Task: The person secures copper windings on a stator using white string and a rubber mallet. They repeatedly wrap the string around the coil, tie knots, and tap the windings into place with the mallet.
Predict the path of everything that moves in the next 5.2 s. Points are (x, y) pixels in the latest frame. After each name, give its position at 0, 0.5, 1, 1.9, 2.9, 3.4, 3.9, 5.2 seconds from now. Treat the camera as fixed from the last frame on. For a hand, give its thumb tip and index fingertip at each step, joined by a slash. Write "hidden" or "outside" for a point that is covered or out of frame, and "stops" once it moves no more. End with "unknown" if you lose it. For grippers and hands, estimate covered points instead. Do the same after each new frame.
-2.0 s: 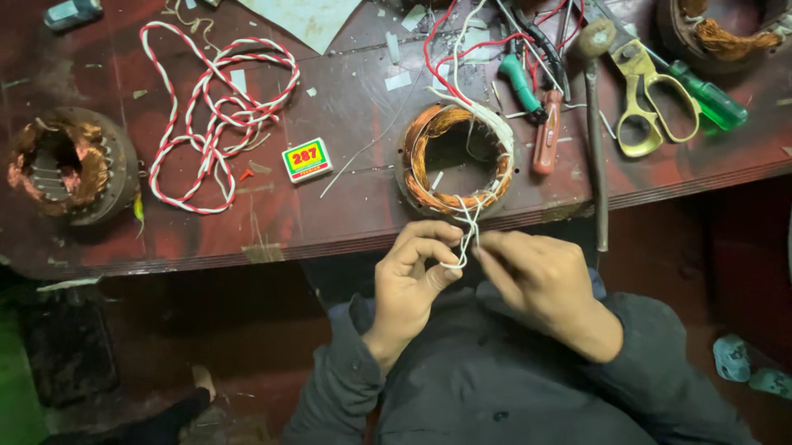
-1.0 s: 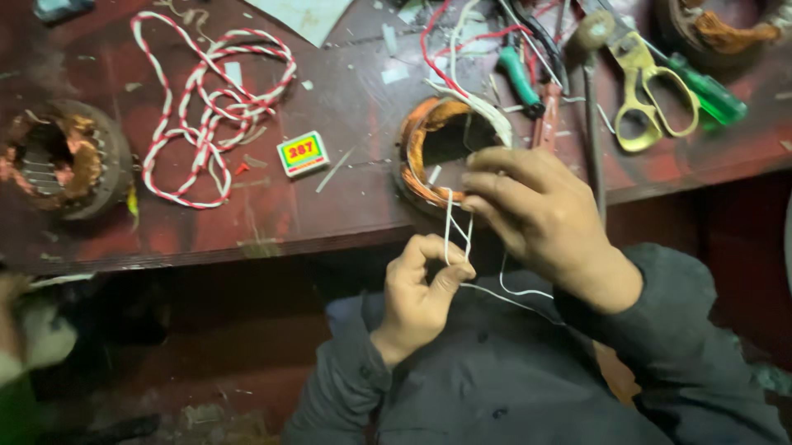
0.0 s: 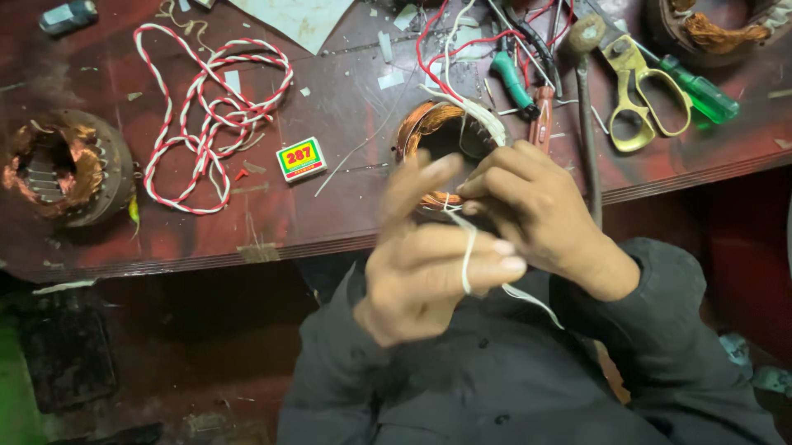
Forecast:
copper-wound stator with red and white leads: (448, 146) (446, 135) (445, 155) (453, 163) (463, 194) (471, 205) (475, 211) (461, 192)
white binding string: (470, 253) (484, 253) (431, 222) (434, 230) (440, 283) (409, 264) (428, 275) (431, 254)
left hand: (490, 273)/(508, 262) (467, 159)/(503, 177) (418, 241)/(423, 207) (432, 240)/(412, 248) (411, 281)/(437, 330) (375, 269)/(411, 311) (398, 273)/(428, 298) (461, 308)/(429, 248)
right hand: (477, 212)/(478, 198) (492, 212)/(477, 189) (474, 207)/(472, 195) (480, 212)/(486, 202) (476, 260)/(480, 231) (478, 285)/(477, 265) (480, 288)/(490, 258) (603, 170)/(622, 158)

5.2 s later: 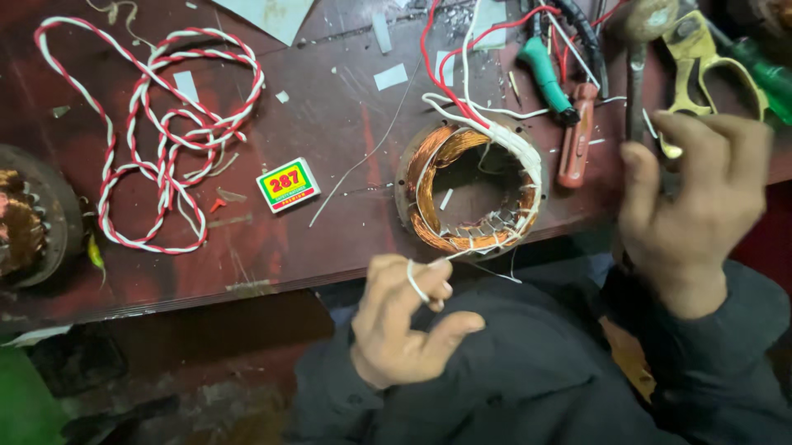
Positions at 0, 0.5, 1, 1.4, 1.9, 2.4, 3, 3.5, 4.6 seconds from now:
copper-wound stator with red and white leads: (471, 189) (470, 161) (467, 149) (480, 164) (478, 183) (489, 198) (490, 201) (490, 204) (481, 189)
white binding string: (441, 261) (418, 209) (396, 154) (408, 170) (413, 205) (420, 231) (421, 238) (415, 238) (425, 312)
mallet: (636, 93) (769, 137) (527, 295) (518, 332) (566, 193) (588, 192) (553, 229) (552, 246) (610, 56)
left hand: (475, 316)/(438, 258) (471, 226)/(403, 170) (452, 205)/(391, 120) (446, 212)/(408, 140) (506, 247)/(413, 170) (516, 277)/(425, 197) (518, 292)/(433, 210) (512, 291)/(429, 213) (449, 433)/(439, 382)
right hand: (629, 151)/(653, 140) (702, 176)/(740, 142) (543, 278)/(538, 276) (541, 273)/(518, 281) (649, 250)/(622, 181) (611, 302)/(564, 237) (656, 290)/(609, 231) (677, 302)/(610, 253) (611, 117)/(619, 59)

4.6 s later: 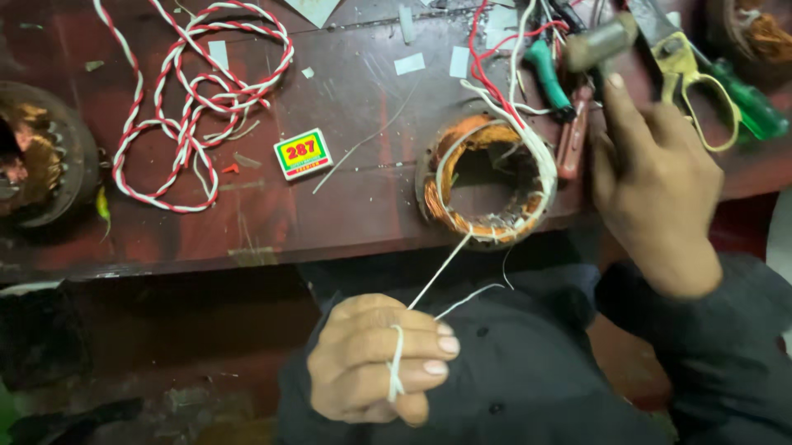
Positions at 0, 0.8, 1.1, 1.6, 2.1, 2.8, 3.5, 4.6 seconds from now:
copper-wound stator with red and white leads: (486, 179) (486, 179) (481, 143) (471, 146) (470, 159) (467, 132) (462, 132) (485, 174)
white binding string: (421, 294) (453, 305) (495, 252) (520, 247) (516, 220) (485, 254) (477, 296) (507, 225)
mallet: (604, 74) (601, 109) stops
left hand: (436, 413)/(429, 363) (406, 443)/(392, 416) (477, 222)/(484, 166) (507, 224)/(507, 173) (499, 229)/(513, 186) (490, 208)/(503, 190) (477, 198)/(487, 188) (485, 261)/(504, 244)
right hand: (602, 137)/(611, 83) (477, 253)/(443, 227) (543, 219)/(512, 203) (608, 278)/(570, 288) (556, 316)/(515, 311) (457, 308)/(468, 293) (582, 211)/(588, 197) (529, 255)/(525, 242)

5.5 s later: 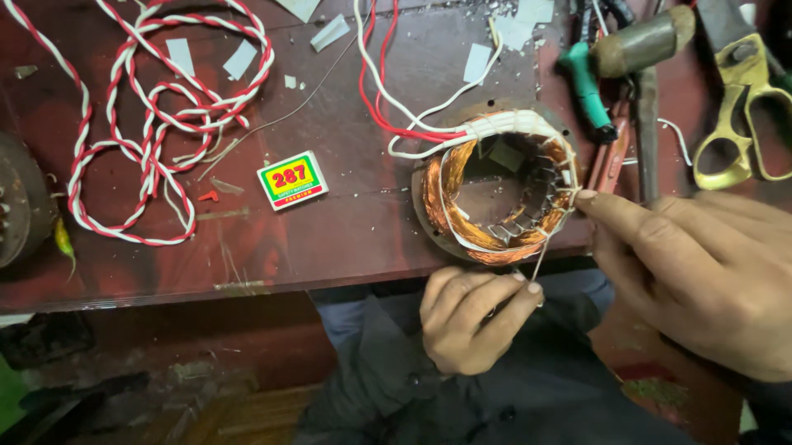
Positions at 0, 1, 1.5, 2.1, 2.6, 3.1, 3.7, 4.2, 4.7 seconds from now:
white binding string: (540, 265) (544, 268) (547, 280) (518, 306) (529, 275) (553, 263) (543, 272) (535, 270) (530, 235)
left hand: (532, 293)/(537, 286) (538, 297)/(543, 294) (540, 308)/(545, 306) (511, 312)/(504, 306) (502, 309)/(495, 305) (527, 306)/(523, 300) (522, 302)/(525, 300) (526, 291)/(524, 280) (518, 269)/(528, 268)
right hand: (606, 232)/(593, 198) (604, 213)/(593, 191) outside outside (648, 233)/(637, 210) (587, 199)/(566, 183) (555, 236)/(541, 192) (554, 223)/(543, 187) (538, 294)/(541, 281)

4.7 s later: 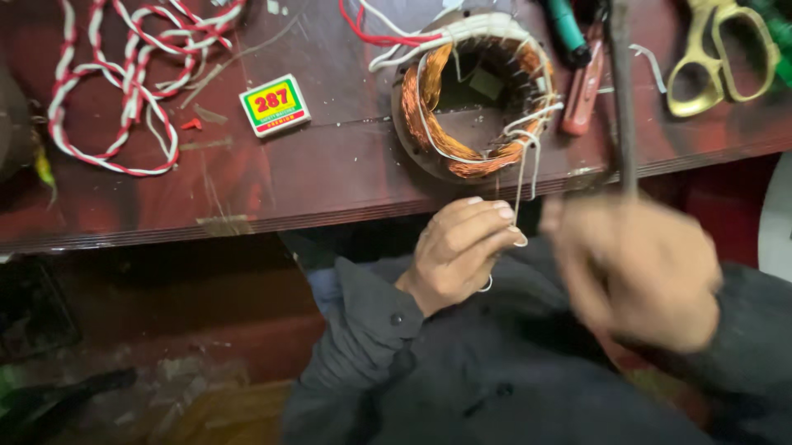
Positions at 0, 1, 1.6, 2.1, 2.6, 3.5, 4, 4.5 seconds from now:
copper-wound stator with red and white leads: (473, 99) (473, 99) (473, 99) (473, 99) (473, 99) (477, 116) (471, 109) (468, 99)
white binding string: (519, 204) (482, 229) (533, 164) (535, 235) (498, 213) (535, 255) (524, 233) (528, 256)
left hand: (506, 236)/(515, 230) (515, 233)/(515, 228) (489, 225)/(482, 216) (479, 213)/(477, 204) (483, 249)/(482, 247) (536, 316)/(520, 303) (538, 290)/(532, 278) (564, 367)/(583, 363)
right hand: (525, 248)/(527, 232) (528, 201)/(505, 183) unknown

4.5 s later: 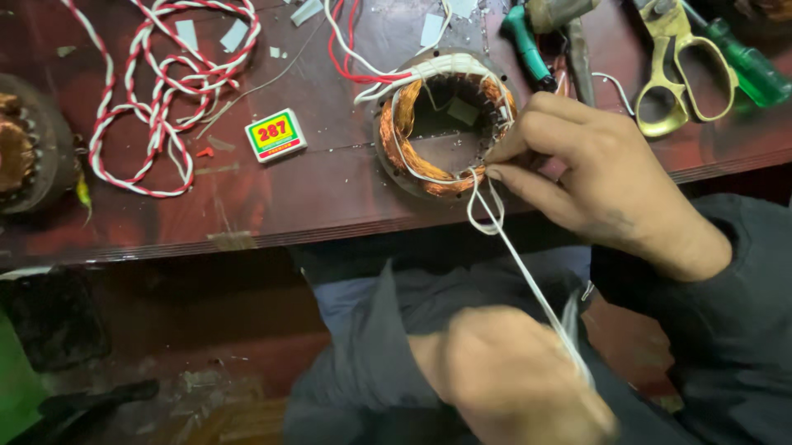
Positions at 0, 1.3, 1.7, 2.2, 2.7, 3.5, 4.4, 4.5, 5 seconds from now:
copper-wound stator with red and white leads: (445, 126) (456, 135) (458, 144) (457, 137) (438, 122) (447, 120) (455, 106) (444, 100) (441, 110)
white binding string: (520, 266) (515, 252) (533, 239) (589, 194) (526, 56) (478, 208) (473, 273) stops
mallet: (580, 72) (580, 72) (580, 72) (580, 72) (580, 72) (580, 72) (569, 64) (570, 64) (554, 188)
left hand: (553, 373)/(570, 370) (486, 227)/(489, 214) (491, 235)/(483, 242) (484, 211)/(491, 206) (483, 192)/(483, 196) (489, 184)/(480, 176) (478, 180)/(484, 162) (484, 165)/(488, 148) (474, 186)/(485, 175)
right hand: (494, 176)/(502, 156) (521, 254)/(513, 249) (539, 230)/(513, 239) (626, 179)/(574, 209) (571, 48)/(525, 108) (413, 299)/(409, 289) (570, 99)/(598, 70) (557, 93)/(583, 65) (569, 235)/(586, 175)

